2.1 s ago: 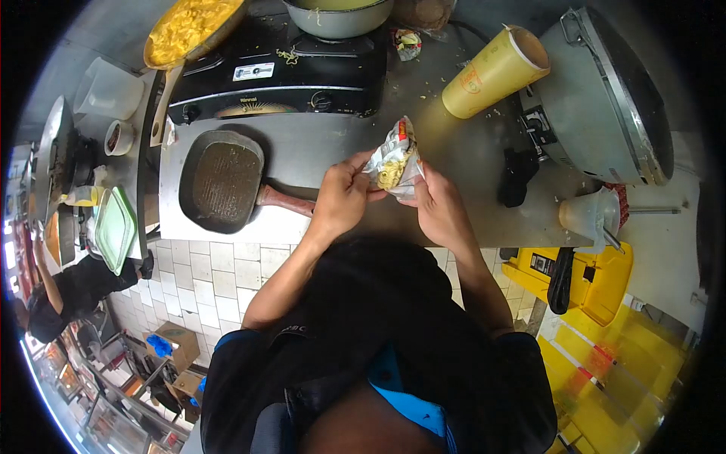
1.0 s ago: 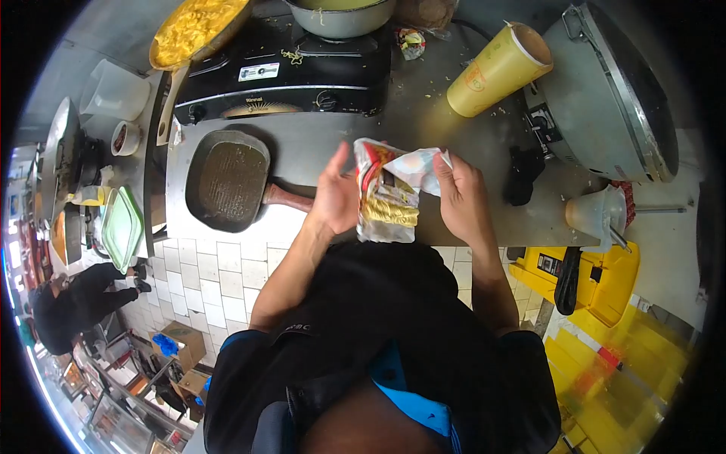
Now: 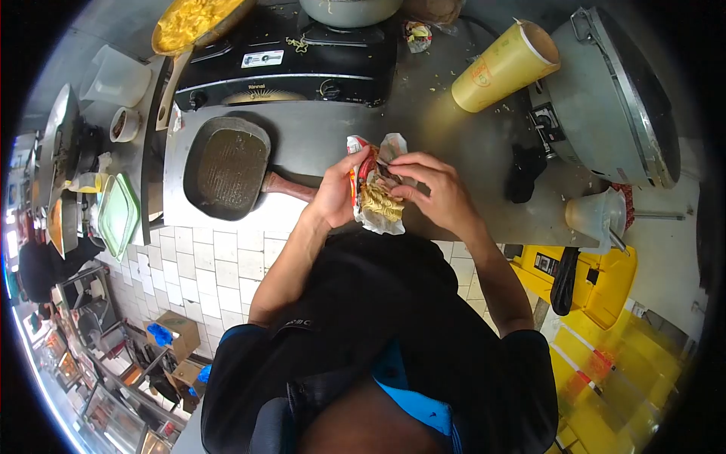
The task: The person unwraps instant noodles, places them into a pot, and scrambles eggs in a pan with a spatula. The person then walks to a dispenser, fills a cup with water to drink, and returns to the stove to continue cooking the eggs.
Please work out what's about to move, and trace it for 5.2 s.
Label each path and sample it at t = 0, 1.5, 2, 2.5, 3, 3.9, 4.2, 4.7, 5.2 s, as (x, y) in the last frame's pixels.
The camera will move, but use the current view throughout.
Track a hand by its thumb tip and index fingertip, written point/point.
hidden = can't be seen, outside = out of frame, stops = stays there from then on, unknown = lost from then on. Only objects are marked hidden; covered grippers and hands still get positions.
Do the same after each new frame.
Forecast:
instant noodle wrapper: (375, 182) (369, 176) (374, 151) (369, 167) stops
block of instant noodles: (380, 200) (384, 187) (399, 91) outside stops
dark seasoning sachet: (383, 171) (437, 176) stops
yellow spatula: hidden outside outside outside outside (219, 10) (193, 21) outside (173, 23)
left hand: (363, 145)/(386, 158) (357, 143)/(386, 155) (339, 135)/(388, 141) (253, 258)/(270, 245) (140, 134)/(160, 128) (173, 71)/(180, 76) stops
right hand: (397, 182)/(400, 173) (393, 201)/(393, 177) (415, 89)/(422, 61) (324, 45)/(324, 22) outside (219, 1)/outside (196, 19)/(206, 18) outside outside

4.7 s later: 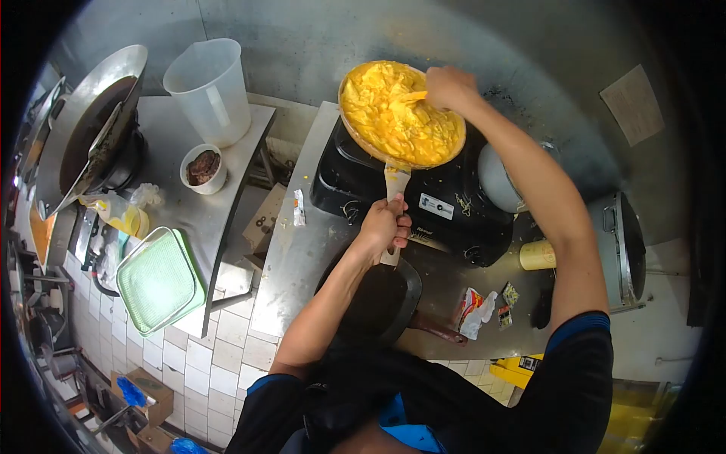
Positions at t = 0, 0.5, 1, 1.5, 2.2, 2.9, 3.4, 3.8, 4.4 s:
yellow spatula: (415, 96) (444, 144) (386, 114) (430, 133) (441, 75) (384, 102) (423, 93) (444, 146) (416, 94)
right hand: (437, 95)/(438, 87) (499, 135)/(493, 130) (385, 115)/(392, 117) (434, 134)/(444, 132) (453, 65)/(460, 58) (410, 94)/(403, 90) (444, 89)/(450, 88) (486, 138)/(481, 134) (429, 90)/(431, 89)

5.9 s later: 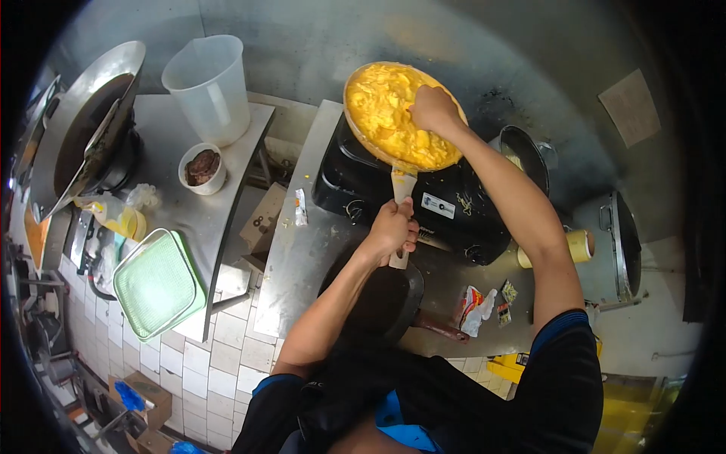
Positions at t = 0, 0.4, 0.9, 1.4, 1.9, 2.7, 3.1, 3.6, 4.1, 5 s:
yellow spatula: (408, 108) (451, 91) (442, 115) (429, 122) (446, 127) (456, 147) (414, 116) (452, 158) (449, 94) (448, 127)
right hand: (421, 110)/(422, 104) (479, 105)/(488, 107) (447, 116)/(451, 115) (437, 127)/(443, 125) (475, 134)/(476, 127) (462, 152)/(474, 152) (437, 133)/(439, 128) (493, 155)/(493, 156) (482, 85)/(482, 79) (468, 137)/(475, 140)

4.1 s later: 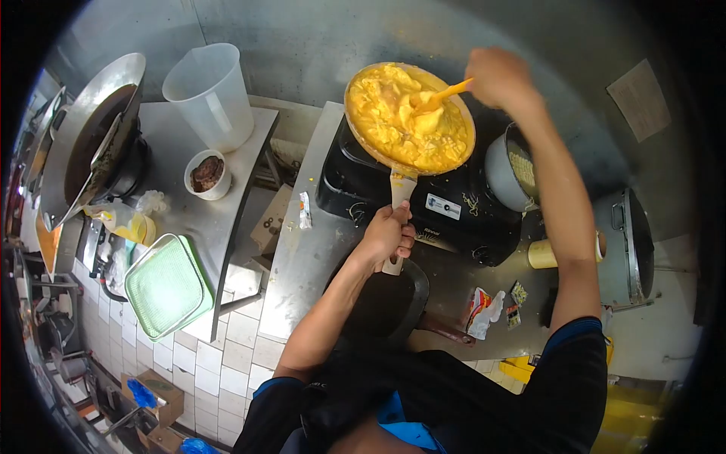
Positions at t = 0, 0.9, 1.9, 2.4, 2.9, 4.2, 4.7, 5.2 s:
yellow spatula: (448, 92) (450, 126) (401, 188) (372, 200) (290, 264) (368, 319) (368, 319) hidden
left hand: (409, 198)/(406, 214) (408, 199)/(408, 214) (377, 187)/(402, 210) (300, 265)/(333, 260) (308, 248)/(306, 242) (365, 421)/(358, 410) (471, 432)/(466, 433) outside
right hand: (480, 81)/(481, 75) (469, 136)/(477, 138) (382, 237)/(408, 204) (386, 248)/(409, 214) (422, 343)/(434, 321) (365, 443)/(346, 432) (380, 427)/(369, 421) (412, 451)/(409, 448)

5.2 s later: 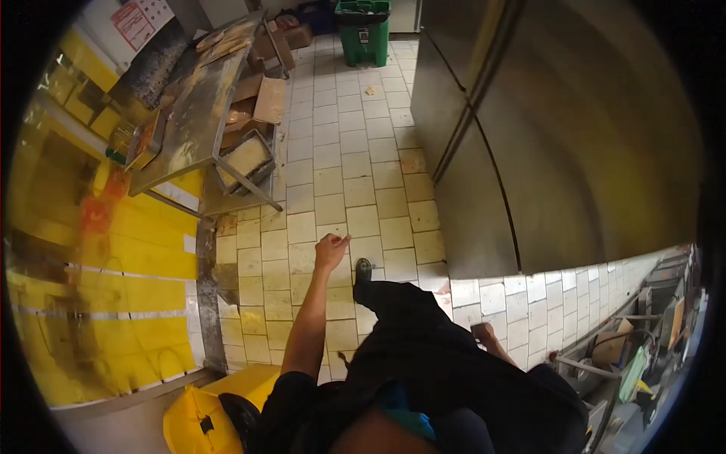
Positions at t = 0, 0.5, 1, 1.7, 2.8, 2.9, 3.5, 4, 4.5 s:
left hand: (350, 236)/(338, 237) (276, 270)/(277, 283) (311, 54)/(311, 57) (374, 35)/(373, 38) (494, 28)/(492, 29) (509, 31)/(507, 31) (555, 51)/(553, 52) (583, 67)/(582, 67) (602, 81)/(601, 82)
right hand: (467, 330)/(468, 330) (367, 123)/(370, 122) (401, 62)/(403, 67) (441, 14)/(443, 17) (538, 13)/(539, 15) (546, 13)/(547, 15) (587, 49)/(587, 51) (613, 69)/(614, 70) (633, 88)/(635, 91)

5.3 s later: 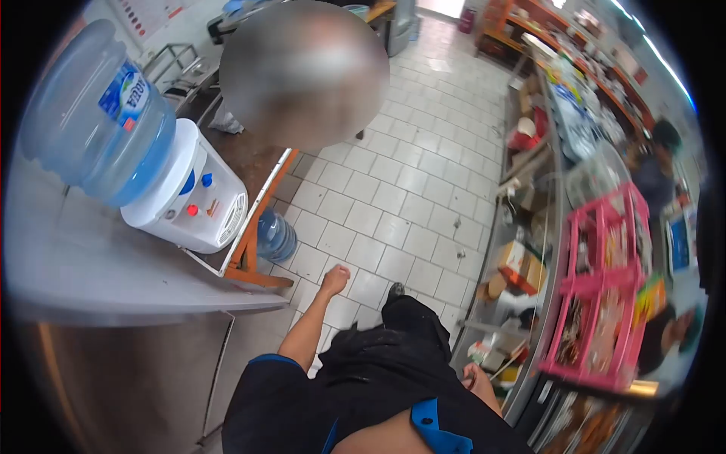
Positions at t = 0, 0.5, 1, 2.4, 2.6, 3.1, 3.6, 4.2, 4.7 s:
pink plastic cup: hidden (330, 30) (330, 30) (290, 143) (243, 199) (216, 219) (220, 217) (232, 209) (236, 199)
left hand: (351, 267)/(349, 268) (355, 160)/(346, 169) (336, 121)/(337, 132) (217, 214)/(196, 220) (187, 208)/(151, 215) (192, 216)/(149, 211) (194, 213)/(150, 213) (183, 212)/(148, 212) (187, 194)/(158, 198)
right hand: (453, 387)/(466, 376) (457, 154)/(451, 146) (374, 38)/(373, 34) (303, 145)/(275, 151) (252, 208)/(229, 205) (227, 230)/(207, 213) (226, 229)/(215, 210) (224, 205)/(231, 210) (236, 203)/(234, 196)

